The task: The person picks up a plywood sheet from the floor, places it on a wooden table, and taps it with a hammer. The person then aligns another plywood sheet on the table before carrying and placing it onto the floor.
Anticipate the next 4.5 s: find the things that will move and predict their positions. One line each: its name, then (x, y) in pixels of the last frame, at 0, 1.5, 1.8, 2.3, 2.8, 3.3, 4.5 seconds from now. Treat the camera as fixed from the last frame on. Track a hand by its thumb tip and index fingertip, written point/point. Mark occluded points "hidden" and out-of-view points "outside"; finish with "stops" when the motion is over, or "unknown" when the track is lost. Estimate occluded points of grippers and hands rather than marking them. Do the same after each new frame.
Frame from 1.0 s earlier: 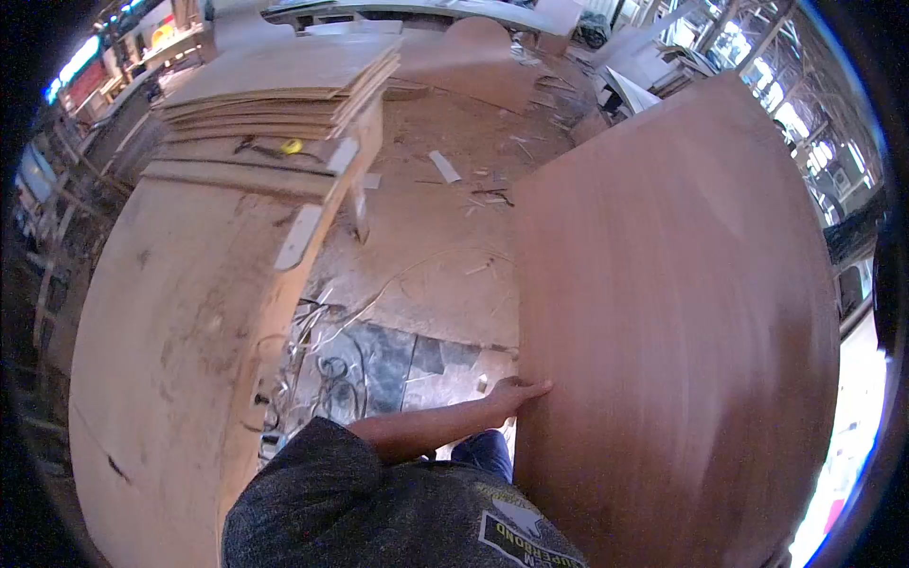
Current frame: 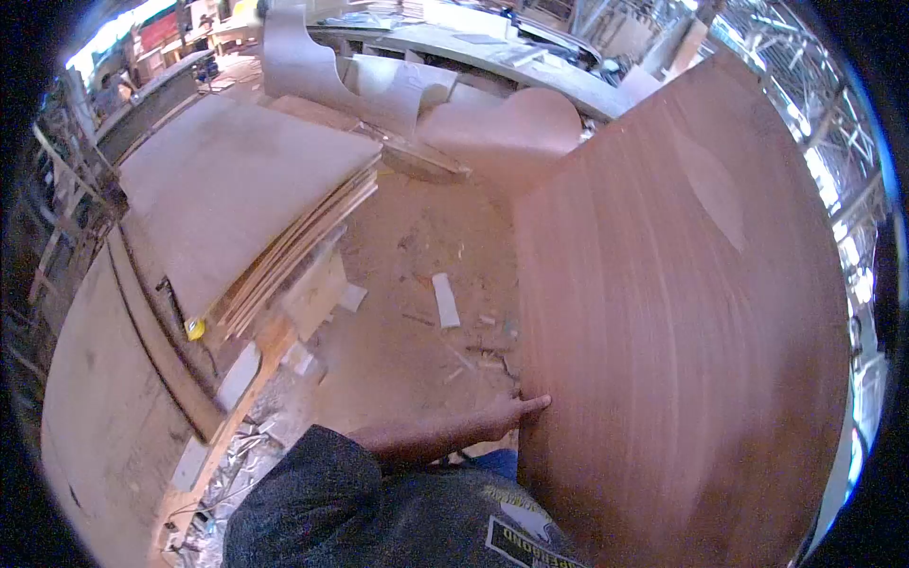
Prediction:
reddish-brown plywood sheet: (682, 348) (431, 36) (375, 35) (332, 28) (313, 43) (290, 60) (288, 50)
left hand: (549, 398)/(546, 392) (412, 99)/(412, 108) (366, 88)/(367, 97) (320, 57)/(317, 68) (300, 87)/(305, 93) (267, 103)/(267, 107) (252, 119)/(246, 125)
right hand: (781, 540)/(778, 549) (509, 24)/(518, 30) (442, 16)/(452, 21) (402, 4)/(407, 7) (359, 22)/(368, 23) (330, 49)/(336, 48) (309, 42)/(311, 44)

